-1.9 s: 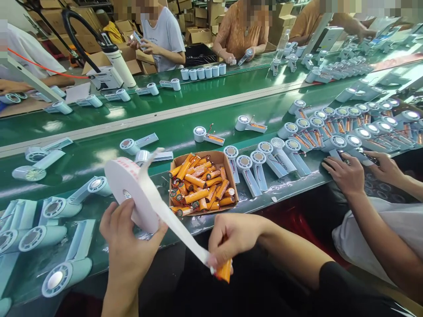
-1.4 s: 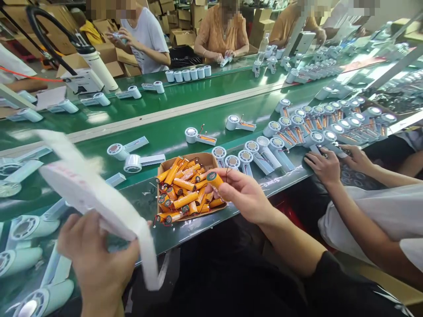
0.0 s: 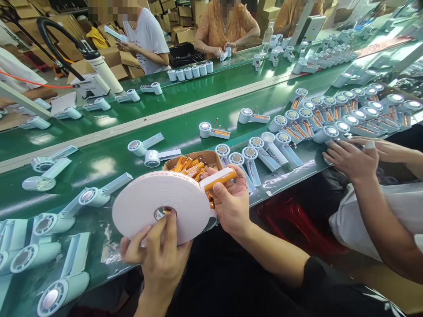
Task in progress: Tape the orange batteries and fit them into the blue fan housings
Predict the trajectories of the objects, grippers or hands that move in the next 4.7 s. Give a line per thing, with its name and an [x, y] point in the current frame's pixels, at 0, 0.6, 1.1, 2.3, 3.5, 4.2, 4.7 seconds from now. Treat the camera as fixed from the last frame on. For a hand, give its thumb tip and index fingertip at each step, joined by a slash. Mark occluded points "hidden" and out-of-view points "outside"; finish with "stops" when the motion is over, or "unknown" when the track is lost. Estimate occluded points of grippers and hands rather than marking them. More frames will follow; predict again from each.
white tape roll: [162, 211] [183, 200] [183, 200] [183, 200] hidden [141, 202] hidden
orange battery: [219, 180] [248, 166] [208, 123] [181, 132] stops
orange battery: hidden hidden hidden hidden [184, 180] [190, 187] [205, 174]
blue fan housing: [144, 144] [147, 143] [165, 138] [171, 133] [192, 122] stops
left hand: [186, 232]/[173, 214] [149, 146]/[153, 146] [162, 146]/[165, 146] [171, 130]/[172, 127] unknown
right hand: [210, 186]/[220, 167] [242, 169]/[245, 152] [201, 129]/[204, 110] [186, 135]/[181, 131] [188, 195]/[183, 185] [186, 209]/[190, 191] [196, 188]/[196, 178]

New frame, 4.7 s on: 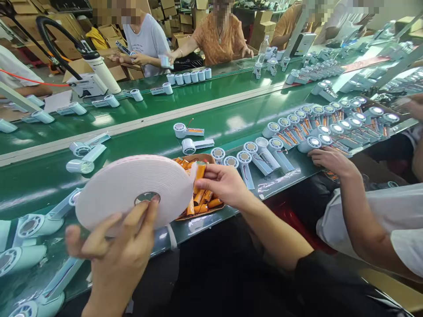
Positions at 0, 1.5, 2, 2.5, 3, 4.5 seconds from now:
white tape roll: hidden [193, 212] [193, 212] [193, 212] [193, 212] [137, 211]
orange battery: [200, 176] [256, 144] [187, 125] [186, 143] [185, 137] [213, 125]
blue fan housing: [196, 145] [204, 136] [177, 144] [183, 145] [183, 139] [206, 125]
right hand: [190, 190]/[191, 181] [254, 147]/[263, 135] [187, 130]/[188, 119] [187, 149]/[185, 143] [189, 133]/[186, 135] [189, 183]/[182, 189]

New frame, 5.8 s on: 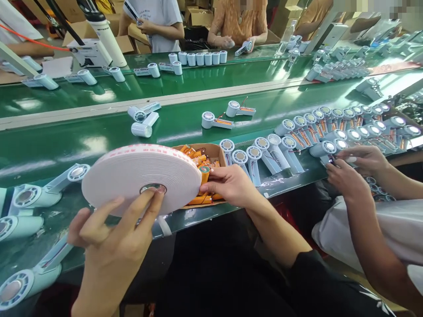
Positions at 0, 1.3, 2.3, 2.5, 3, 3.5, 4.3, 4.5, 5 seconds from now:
white tape roll: [142, 180] [183, 186] [183, 186] [183, 186] [183, 186] [181, 184] [165, 188] [161, 189] [151, 192]
orange battery: [204, 173] [227, 111] [196, 123] [193, 124] [213, 128] stops
blue fan housing: [145, 126] [185, 130] [193, 133] [193, 131] [198, 129] [212, 125] stops
left hand: [148, 217]/[157, 194] [176, 143]/[183, 140] [199, 129]/[196, 127] [199, 130]/[196, 127] [201, 127]/[198, 126] [187, 180]/[202, 154] unknown
right hand: [195, 189]/[198, 185] [225, 138]/[223, 122] [200, 134]/[201, 129] [198, 137]/[198, 133] [207, 132]/[205, 132] [210, 135]/[209, 139] [201, 286]/[204, 271] [210, 190]/[203, 189] [208, 167]/[197, 160]

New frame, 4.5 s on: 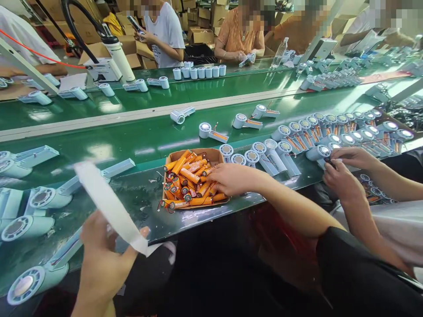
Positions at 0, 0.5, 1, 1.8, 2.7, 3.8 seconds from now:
white tape roll: [164, 191] [155, 193] [163, 188] [215, 209] [188, 191] [188, 191]
orange battery: hidden [208, 168] [206, 172] [283, 120] [296, 152] [194, 140]
blue fan housing: [182, 114] [182, 114] [182, 114] [182, 114] [187, 99] [191, 141]
right hand: [211, 191]/[204, 190] [208, 168]/[198, 162] [204, 180]/[201, 162] [275, 121]/[278, 119] [293, 146]/[304, 136] [192, 145]/[193, 140]

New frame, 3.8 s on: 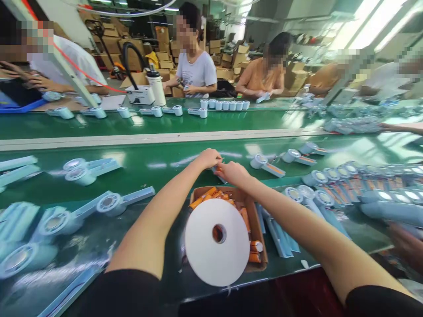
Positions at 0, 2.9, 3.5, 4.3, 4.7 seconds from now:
white tape roll: [217, 240] [236, 266] [222, 223] stops
orange battery: [219, 170] [266, 158] stops
orange battery: hidden [333, 210] [311, 205] [214, 170] [238, 172]
blue fan housing: [217, 170] [259, 160] stops
blue fan housing: [122, 200] [122, 200] [146, 190] [209, 168] [235, 172]
left hand: [226, 163]/[222, 161] [231, 296]/[236, 265] [145, 196]/[150, 190] [211, 162]/[212, 165] [235, 221]/[236, 195]
right hand: [218, 175]/[219, 170] [317, 194]/[331, 198] [303, 197]/[307, 182] [214, 177]/[213, 172] [242, 181]/[236, 179]

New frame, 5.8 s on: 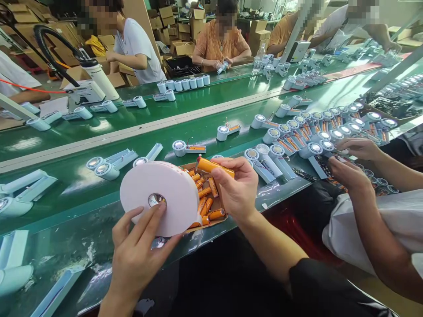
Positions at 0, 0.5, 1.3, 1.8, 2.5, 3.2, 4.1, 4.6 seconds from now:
white tape roll: [159, 198] [158, 189] [176, 188] [176, 188] [176, 188] [176, 188] [145, 198] hidden
orange battery: [215, 168] [208, 174] [211, 132] [174, 153] [173, 148] [184, 145] [200, 143] [200, 143]
blue fan housing: [148, 157] [148, 157] [169, 161] [172, 159] [173, 152] [179, 151] [196, 143] [196, 143]
left hand: [174, 223]/[164, 202] [169, 214]/[166, 190] [167, 170]/[166, 169] [168, 156]/[172, 157] [170, 147]/[171, 153] [179, 144]/[175, 151] [167, 226]/[150, 200] unknown
right hand: [207, 174]/[217, 172] [201, 176]/[200, 169] [208, 137]/[209, 124] [179, 160]/[174, 157] [178, 157]/[176, 157] [183, 152]/[183, 154] [187, 244]/[196, 236] [196, 200]/[196, 195]

